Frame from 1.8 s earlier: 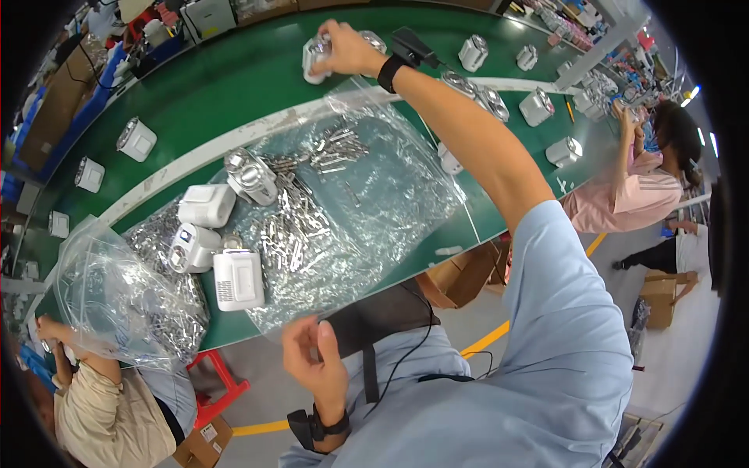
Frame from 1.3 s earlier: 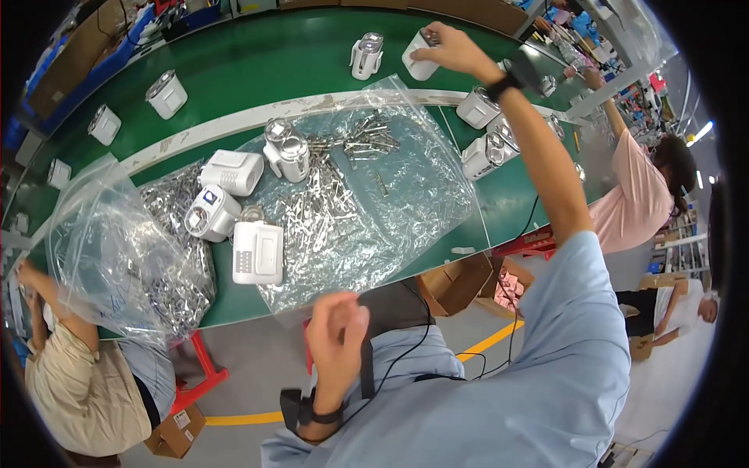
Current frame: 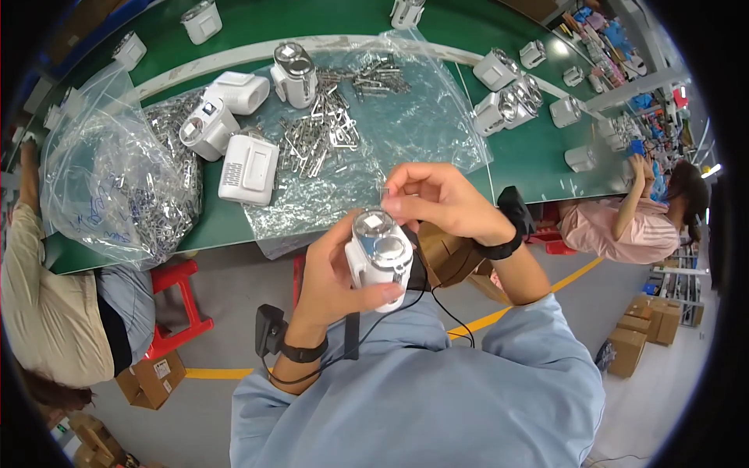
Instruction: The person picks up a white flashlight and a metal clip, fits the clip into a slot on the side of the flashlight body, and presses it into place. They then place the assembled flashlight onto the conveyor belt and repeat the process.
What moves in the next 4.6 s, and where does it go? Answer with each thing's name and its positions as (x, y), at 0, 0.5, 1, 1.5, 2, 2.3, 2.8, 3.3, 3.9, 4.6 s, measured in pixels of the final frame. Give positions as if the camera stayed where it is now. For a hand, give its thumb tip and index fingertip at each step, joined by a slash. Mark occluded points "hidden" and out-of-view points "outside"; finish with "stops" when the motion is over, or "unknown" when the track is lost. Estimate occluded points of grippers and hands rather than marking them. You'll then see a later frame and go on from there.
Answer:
white flashlight with chrome head: (380, 257) (374, 239) (369, 238) (361, 230) (363, 239) (373, 247) (364, 265) (346, 255) (433, 177) (418, 1)
small metal clip: (385, 197) (382, 226) (378, 229) (366, 249) (361, 250) hidden hidden hidden hidden hidden
left hand: (399, 291)/(391, 218) (346, 204)/(360, 183) (381, 209)/(367, 188) (367, 218)/(331, 197) (357, 233)/(324, 207) (379, 255)/(337, 206) (367, 266)/(341, 244) (360, 247)/(354, 255) (344, 229)/(333, 224) (328, 247)/(327, 246)
right hand: (388, 202)/(389, 199) (391, 224)/(394, 225) (383, 228)/(398, 216) (381, 239)/(362, 201) (374, 250)/(370, 212) (382, 264)/(378, 214) (384, 239)/(359, 250) (350, 232)/(326, 241) (433, 182)/(408, 88) (491, 59)/(494, 37)

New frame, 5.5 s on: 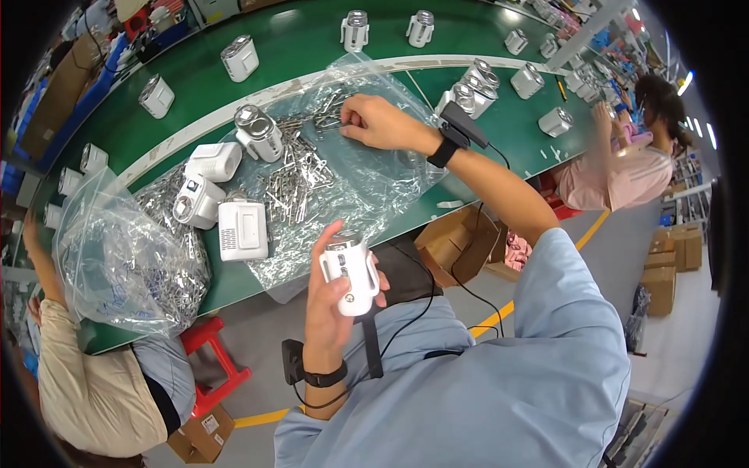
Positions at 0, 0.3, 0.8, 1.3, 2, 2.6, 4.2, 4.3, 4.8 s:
white flashlight with chrome head: (350, 273) (346, 271) (340, 239) (358, 229) (353, 234) (363, 266) (361, 276) (361, 273) (378, 21)
small metal clip: (341, 124) (351, 133) (377, 157) (367, 216) (358, 237) (372, 281) hidden hidden hidden
left hand: (347, 281)/(342, 221) (337, 278)/(334, 224) (326, 230)/(320, 210) (334, 207)/(324, 195) (346, 220)/(313, 209) (360, 269)/(308, 250) (366, 261)/(370, 282) (364, 261)/(366, 282) (301, 266)/(300, 270)
right hand: (343, 129)/(349, 119) (346, 133)/(349, 127) (387, 159)/(381, 164) (378, 229)/(383, 234) (371, 245)/(370, 232) (376, 280)/(366, 235) (356, 257)/(337, 274) (361, 258)/(341, 276) (371, 40)/(380, 1)

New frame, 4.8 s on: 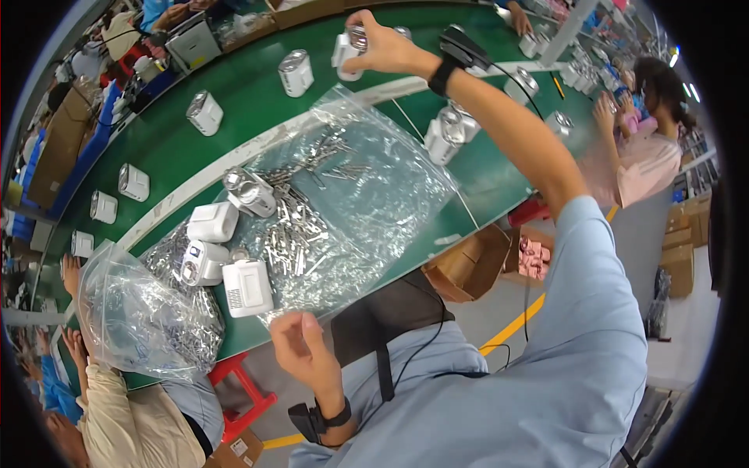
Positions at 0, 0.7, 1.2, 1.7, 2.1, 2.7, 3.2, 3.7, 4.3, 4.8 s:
white flashlight with chrome head: (296, 73) (304, 116) (327, 304) (327, 337) (363, 361) (339, 334) (347, 321) (345, 307) (360, 319) (365, 313)
small metal clip: hidden hidden (342, 171) (331, 182) (381, 298) (373, 289) (366, 302) (352, 310) hidden hidden
left hand: (302, 320)/(302, 322) (334, 288)/(285, 268) (353, 319)/(318, 267) (341, 337)/(327, 280) (383, 388)/(388, 311) (341, 311)/(332, 279) (341, 286)/(328, 275) (339, 289)/(317, 268) (367, 317)/(343, 316) (369, 305)/(359, 320)
right hand: (346, 76)/(349, 29) (299, 123)/(293, 101) (343, 175)/(347, 165) (350, 187)/(347, 179) (380, 298)/(364, 296) (377, 280)/(381, 280) (368, 303)/(377, 296) (359, 311)/(351, 281) (369, 293)/(353, 310) (369, 295)/(351, 316)

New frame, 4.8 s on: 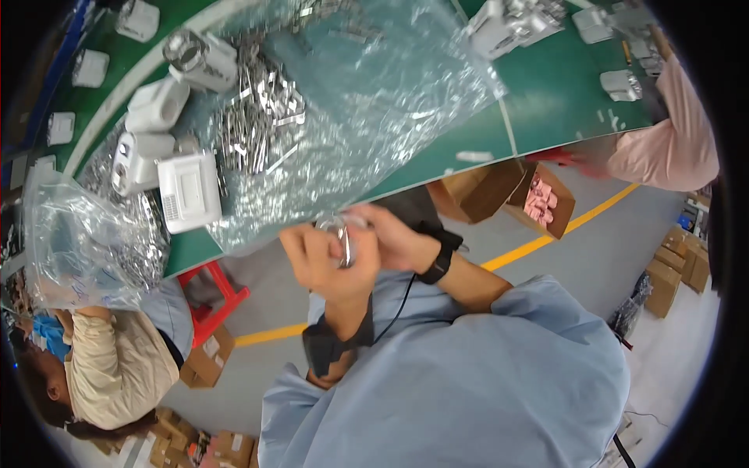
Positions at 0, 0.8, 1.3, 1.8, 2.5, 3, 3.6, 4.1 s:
white flashlight with chrome head: (342, 238) outside outside stops
white flashlight with chrome head: (494, 30) (494, 30) (495, 44) (360, 172) (330, 303) (298, 258) (311, 235) (307, 237)
small metal clip: hidden hidden hidden hidden (341, 192) (360, 180) (349, 208) (324, 239)
left hand: (350, 224)/(332, 244) (279, 260)/(276, 260) (465, 143)/(428, 86) (377, 206)/(379, 108) (357, 346)/(364, 221) (300, 232)/(302, 167) (317, 196)/(297, 169) (312, 204)/(275, 185)
right hand: (352, 206)/(327, 229) outside (509, 59)/(477, 18) (356, 10)/outside (337, 204)/(329, 198) (365, 192)/(363, 193) (349, 215)/(362, 209) (336, 239)/(335, 190)

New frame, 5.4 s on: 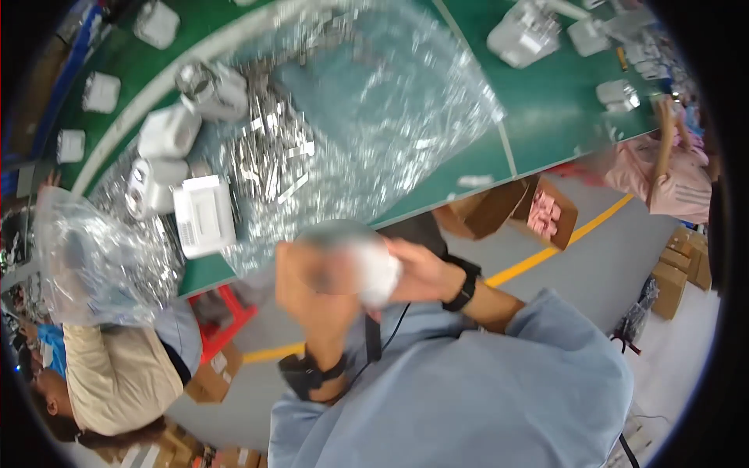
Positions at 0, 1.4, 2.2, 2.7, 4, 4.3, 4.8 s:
white flashlight with chrome head: (357, 269) outside stops
white flashlight with chrome head: hidden (319, 223) (311, 219) (317, 225) (341, 277) (347, 263) (391, 281)
small metal clip: hidden (364, 53) (314, 201) (330, 205) hidden hidden hidden
left hand: (342, 258)/(328, 271) (336, 234)/(295, 166) (280, 196)/(271, 173) (295, 194)/(283, 171) (341, 274)/(315, 280) (347, 259)/(346, 278) (337, 251)/(328, 270)
right hand: (384, 236)/(343, 260) (372, 57)/(383, 53) (331, 217)/(342, 217) (340, 221)/(356, 218) (359, 239)/(338, 264) (347, 222)/(327, 244) (406, 260)/(351, 255)

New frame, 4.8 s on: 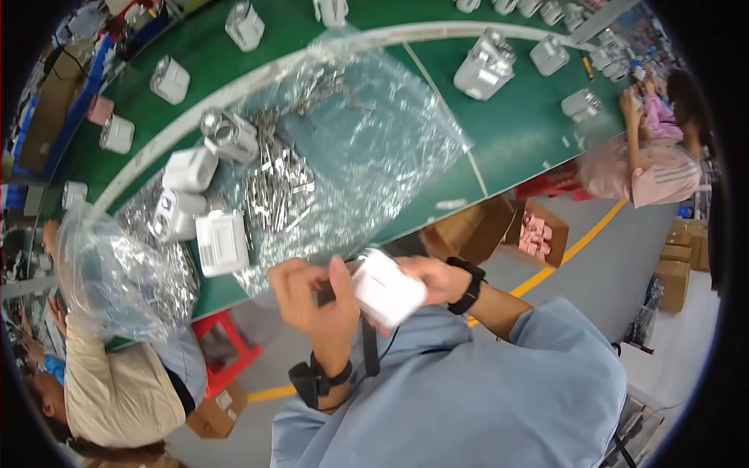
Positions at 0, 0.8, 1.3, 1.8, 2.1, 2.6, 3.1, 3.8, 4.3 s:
white flashlight with chrome head: (384, 288) outside stops
white flashlight with chrome head: (331, 9) outside (332, 233) (353, 284) (363, 305) (348, 264) (345, 276) (351, 277) (345, 287)
small metal clip: hidden hidden hidden (367, 187) (360, 233) (350, 260) (362, 264) (357, 290) hidden
left hand: (338, 266)/(331, 281) (303, 267)/(297, 267) (351, 235)/(298, 181) (366, 303)/(347, 223) (384, 334)/(382, 252) (323, 246)/(326, 215) (348, 245)/(329, 228) (348, 279)/(311, 267) (346, 279)/(328, 278)
right hand: (396, 270)/(350, 271) outside (344, 135)/(346, 116) (379, 186)/(373, 176) (366, 237)/(365, 235) (364, 267)/(369, 263) (367, 270)/(376, 261) (366, 286)/(352, 245) (351, 255)/(333, 276)

